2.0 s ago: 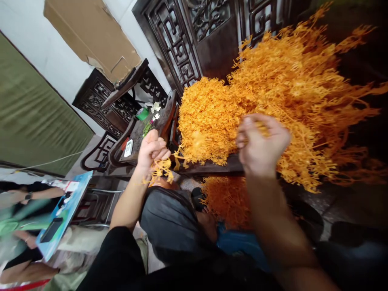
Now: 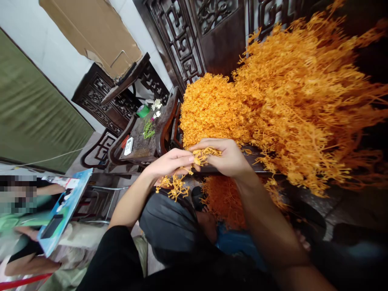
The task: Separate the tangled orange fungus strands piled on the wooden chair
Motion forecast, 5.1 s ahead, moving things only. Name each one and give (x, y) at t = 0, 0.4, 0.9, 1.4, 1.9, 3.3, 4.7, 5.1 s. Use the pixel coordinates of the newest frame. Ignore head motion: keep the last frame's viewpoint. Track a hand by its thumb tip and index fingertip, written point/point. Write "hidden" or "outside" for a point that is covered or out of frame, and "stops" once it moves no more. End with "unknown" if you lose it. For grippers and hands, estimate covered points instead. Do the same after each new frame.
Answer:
orange branching sprig: (179, 178) (171, 180) (177, 172) (175, 173) (179, 167) (166, 151) (145, 134) (155, 147)
handful of orange tips: (209, 152) (251, 135) (222, 142) (241, 138) (258, 137) (197, 164) (205, 209) (193, 168)
left hand: (197, 159)/(193, 171) (185, 158)/(177, 171) (187, 151)/(184, 161) (185, 148)/(179, 161) (183, 140)/(178, 154) (158, 125)/(161, 138) (111, 115)/(127, 124) (134, 116)/(144, 129)
right hand: (198, 156)/(189, 153) (233, 120)/(235, 123) (210, 136)/(208, 137) (230, 123)/(234, 127) (235, 125)/(235, 130) (180, 161)/(181, 167) (182, 218)/(194, 222) (178, 170)/(172, 152)

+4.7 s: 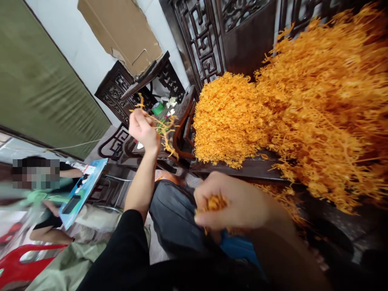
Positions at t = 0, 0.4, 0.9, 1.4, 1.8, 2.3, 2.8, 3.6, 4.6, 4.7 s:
orange branching sprig: (161, 129) (169, 142) (166, 140) (204, 160) (221, 189) (214, 174) (200, 188) (238, 185) hidden hidden
handful of orange tips: (215, 204) (205, 165) (196, 188) (256, 140) (223, 105) hidden hidden hidden hidden hidden
left hand: (134, 109)/(145, 119) (153, 111)/(160, 125) (139, 116)/(148, 120) (203, 157)/(198, 162) (213, 199)/(213, 198) (211, 194)/(211, 195) (207, 172)/(211, 175) (212, 191)/(225, 193) (328, 138)/(329, 100) (323, 133)/(325, 100)
right hand: (191, 209)/(202, 214) (190, 166)/(186, 147) (177, 200)/(185, 203) (238, 135)/(252, 135) (211, 98)/(216, 96) (204, 103)/(209, 90) (211, 72)/(209, 58) (258, 209)/(250, 188) outside outside

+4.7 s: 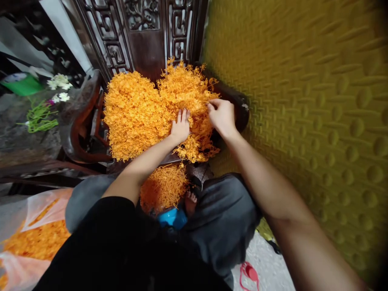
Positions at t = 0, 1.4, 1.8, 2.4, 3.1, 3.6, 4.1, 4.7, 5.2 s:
orange branching sprig: (203, 107) (251, 3) (182, 121) (111, 163) (118, 151) (122, 155) (115, 162) (127, 141) (125, 152)
left hand: (190, 131)/(189, 112) (187, 133)/(183, 118) (158, 124)/(163, 119) (93, 115)/(105, 123) (130, 121)/(133, 139) (140, 140)/(135, 156) (139, 133)/(136, 147) (119, 105)/(132, 107) (131, 115)/(132, 126)
right hand: (208, 105)/(205, 103) outside (181, 67)/(177, 73) (127, 150)/(135, 152) (151, 84)/(159, 90) (137, 98)/(155, 112) (125, 108)/(139, 119) (125, 141)/(117, 113) (135, 111)/(128, 88)

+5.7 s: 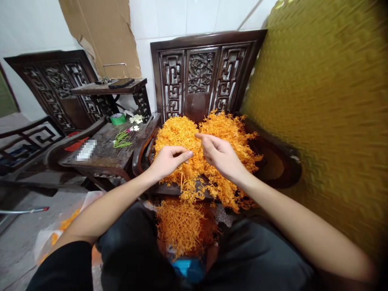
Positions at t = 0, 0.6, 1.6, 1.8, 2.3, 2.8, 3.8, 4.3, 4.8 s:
orange branching sprig: (188, 176) (186, 165) (182, 163) (186, 172) (184, 173) (173, 165) (188, 164) (193, 167) (182, 173)
left hand: (194, 154)/(190, 162) (184, 142)/(179, 147) (182, 137)/(174, 136) (191, 144)/(183, 143) (192, 154)/(194, 144) (179, 148)/(183, 131) (189, 148)/(186, 149) (195, 151)/(190, 157) (193, 150)/(190, 158)

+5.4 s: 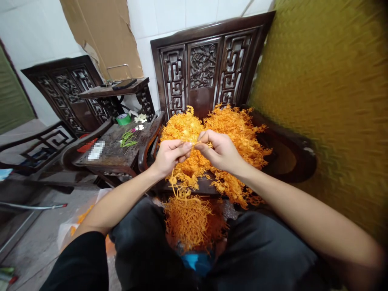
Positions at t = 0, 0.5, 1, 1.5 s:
orange branching sprig: (184, 158) (166, 147) (182, 162) (187, 170)
left hand: (196, 144)/(188, 159) (176, 134)/(176, 148) (188, 150)/(184, 163) (190, 147)/(194, 149)
right hand: (192, 148)/(202, 151) (206, 138)/(206, 142) (217, 118)/(220, 131) (199, 141)/(193, 139)

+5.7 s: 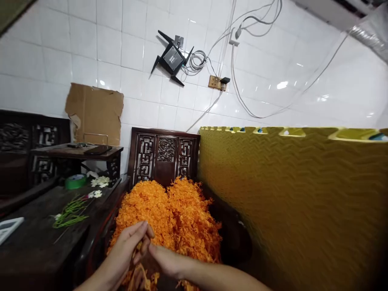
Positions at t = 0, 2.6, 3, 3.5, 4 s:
orange branching sprig: (139, 263) (158, 237) (157, 235) (139, 247) (149, 250)
left hand: (149, 219)/(150, 237) (171, 234)/(168, 233) (165, 229)/(166, 240) (156, 218)/(160, 227) (169, 226)/(157, 239)

